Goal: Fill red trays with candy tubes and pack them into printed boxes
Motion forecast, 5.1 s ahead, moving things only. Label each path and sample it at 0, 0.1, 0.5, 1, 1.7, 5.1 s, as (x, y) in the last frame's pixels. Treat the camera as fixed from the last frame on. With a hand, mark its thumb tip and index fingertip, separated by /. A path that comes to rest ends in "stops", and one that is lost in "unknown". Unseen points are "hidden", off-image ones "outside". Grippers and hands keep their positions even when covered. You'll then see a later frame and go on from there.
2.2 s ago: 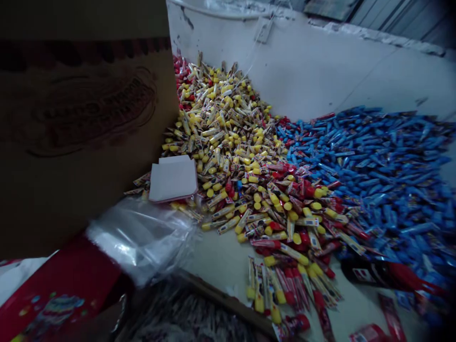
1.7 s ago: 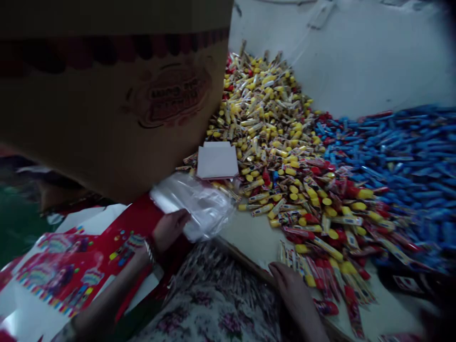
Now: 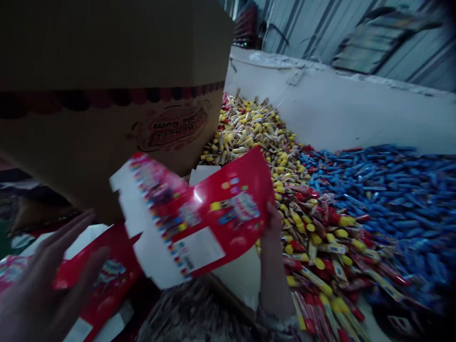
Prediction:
red printed display box: (196, 217) (241, 195) (283, 162) (251, 160) (316, 134) (225, 301)
flat red printed box blank: hidden hidden (265, 139) (243, 161) stops
right hand: (263, 202)/(258, 195) (304, 195)/(295, 188) (332, 174)/(319, 167) (264, 176)/(264, 176) (295, 180)/(345, 137) (287, 336)/(283, 327)

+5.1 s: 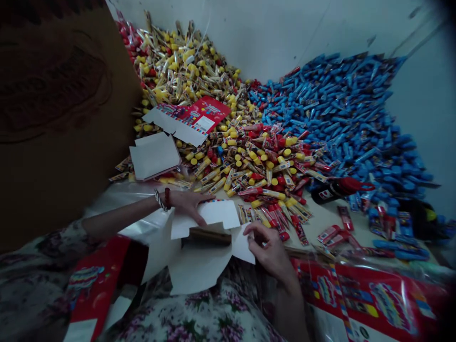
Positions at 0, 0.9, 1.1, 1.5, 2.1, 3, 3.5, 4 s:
red printed display box: (207, 242) (211, 217) (210, 221) (212, 220) (212, 223) (207, 234) (208, 216) (209, 198)
left hand: (205, 224)/(216, 196) (197, 182)/(200, 177) (190, 208)/(193, 193) (203, 210)/(191, 189) (206, 200)/(204, 200) (203, 214)/(201, 217) unknown
right hand: (248, 239)/(244, 235) (225, 240)/(222, 243) (222, 244)/(221, 251) (229, 236)/(224, 223) (207, 245)/(207, 226) (211, 250)/(204, 233) (265, 252)/(277, 216) (256, 230)/(268, 219)

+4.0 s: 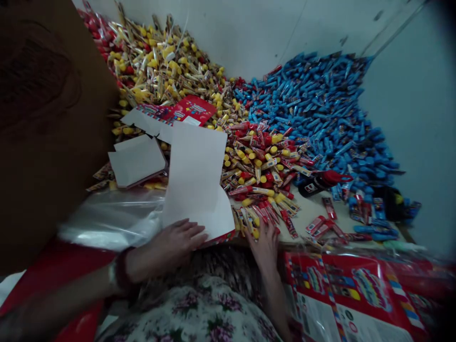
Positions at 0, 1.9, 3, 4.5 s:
red printed display box: (198, 201) (201, 188) stops
red cardboard tray with white underside: (137, 161) (205, 186) (206, 215) (197, 203)
left hand: (188, 247)/(205, 238) (154, 192)/(150, 175) (203, 197)/(201, 191) (239, 216)/(246, 210)
right hand: (247, 228)/(259, 217) (225, 195)/(244, 181) (219, 204)/(223, 194) (269, 211)/(275, 209)

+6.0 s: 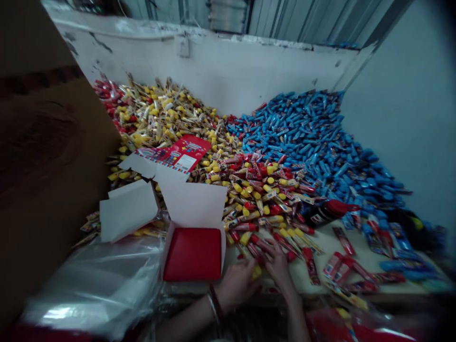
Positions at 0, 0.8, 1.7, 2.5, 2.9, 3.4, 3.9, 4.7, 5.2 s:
yellow-capped candy tube: (255, 272) (224, 260) (164, 232) hidden hidden (174, 234) stops
yellow-capped candy tube: hidden hidden (219, 239) (186, 235) (186, 233) stops
yellow-capped candy tube: hidden (210, 263) (152, 239) hidden hidden (158, 244) (169, 258) (166, 259) (172, 243)
yellow-capped candy tube: hidden hidden hidden hidden hidden hidden (220, 252) (197, 244) (186, 240)
left hand: (256, 283)/(258, 267) (225, 259)/(218, 254) (167, 233)/(162, 227) (165, 249)/(176, 240) (177, 240)/(181, 231) (165, 242)/(161, 237) (170, 256)/(175, 250) (166, 259)/(172, 251) (171, 251)/(170, 238)
right hand: (261, 250)/(257, 243) (262, 258)/(262, 257) (226, 241)/(227, 236) (194, 235)/(186, 233) (190, 236)/(185, 227) (246, 252)/(235, 243) (234, 258)/(229, 249) (191, 246)/(181, 250) (237, 253)/(229, 243)

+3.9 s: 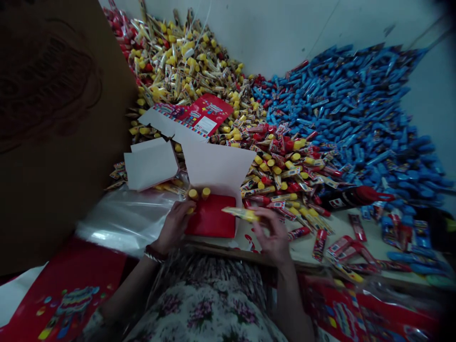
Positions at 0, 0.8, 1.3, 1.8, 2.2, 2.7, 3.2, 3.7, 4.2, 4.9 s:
yellow-capped candy tube: (190, 211) (187, 212) (193, 199) stops
yellow-capped candy tube: (241, 214) (217, 204) (206, 199) stops
yellow-capped candy tube: hidden hidden hidden hidden hidden (291, 199) (282, 204) (208, 210) (201, 211) (191, 212)
yellow-capped candy tube: hidden hidden hidden hidden hidden hidden (298, 216) (217, 212) (204, 211) (202, 208)
left hand: (190, 210)/(195, 206) (187, 211)/(192, 206) (193, 206)/(192, 194) (251, 216)/(255, 217) (261, 219)/(264, 215) (201, 210)/(199, 201) (186, 213)/(191, 203) (177, 221)/(190, 211) (182, 216)/(196, 211) (191, 216)/(194, 199)
right hand: (254, 221)/(251, 213) (210, 205)/(200, 207) (253, 218)/(247, 208) (299, 198)/(301, 199) (288, 197)/(295, 197) (282, 192)/(292, 195) (285, 206)/(301, 199) (210, 212)/(208, 211) (209, 212)/(198, 216) (278, 209)/(275, 211)

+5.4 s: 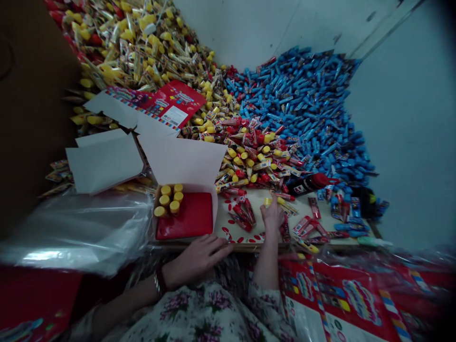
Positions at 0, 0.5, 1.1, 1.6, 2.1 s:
yellow-capped candy tube: (268, 202) (265, 197) (170, 231) (165, 227) (139, 227)
yellow-capped candy tube: hidden (271, 195) (253, 202) (257, 200) (265, 198)
left hand: (217, 253)/(233, 246) (203, 255)/(218, 246) (173, 234)/(172, 218) (167, 230)/(168, 218) (140, 228)/(140, 218)
right hand: (264, 205)/(271, 197) (269, 197)/(273, 192) (244, 199)/(244, 190) (253, 202)/(261, 196) (260, 199)/(266, 195)

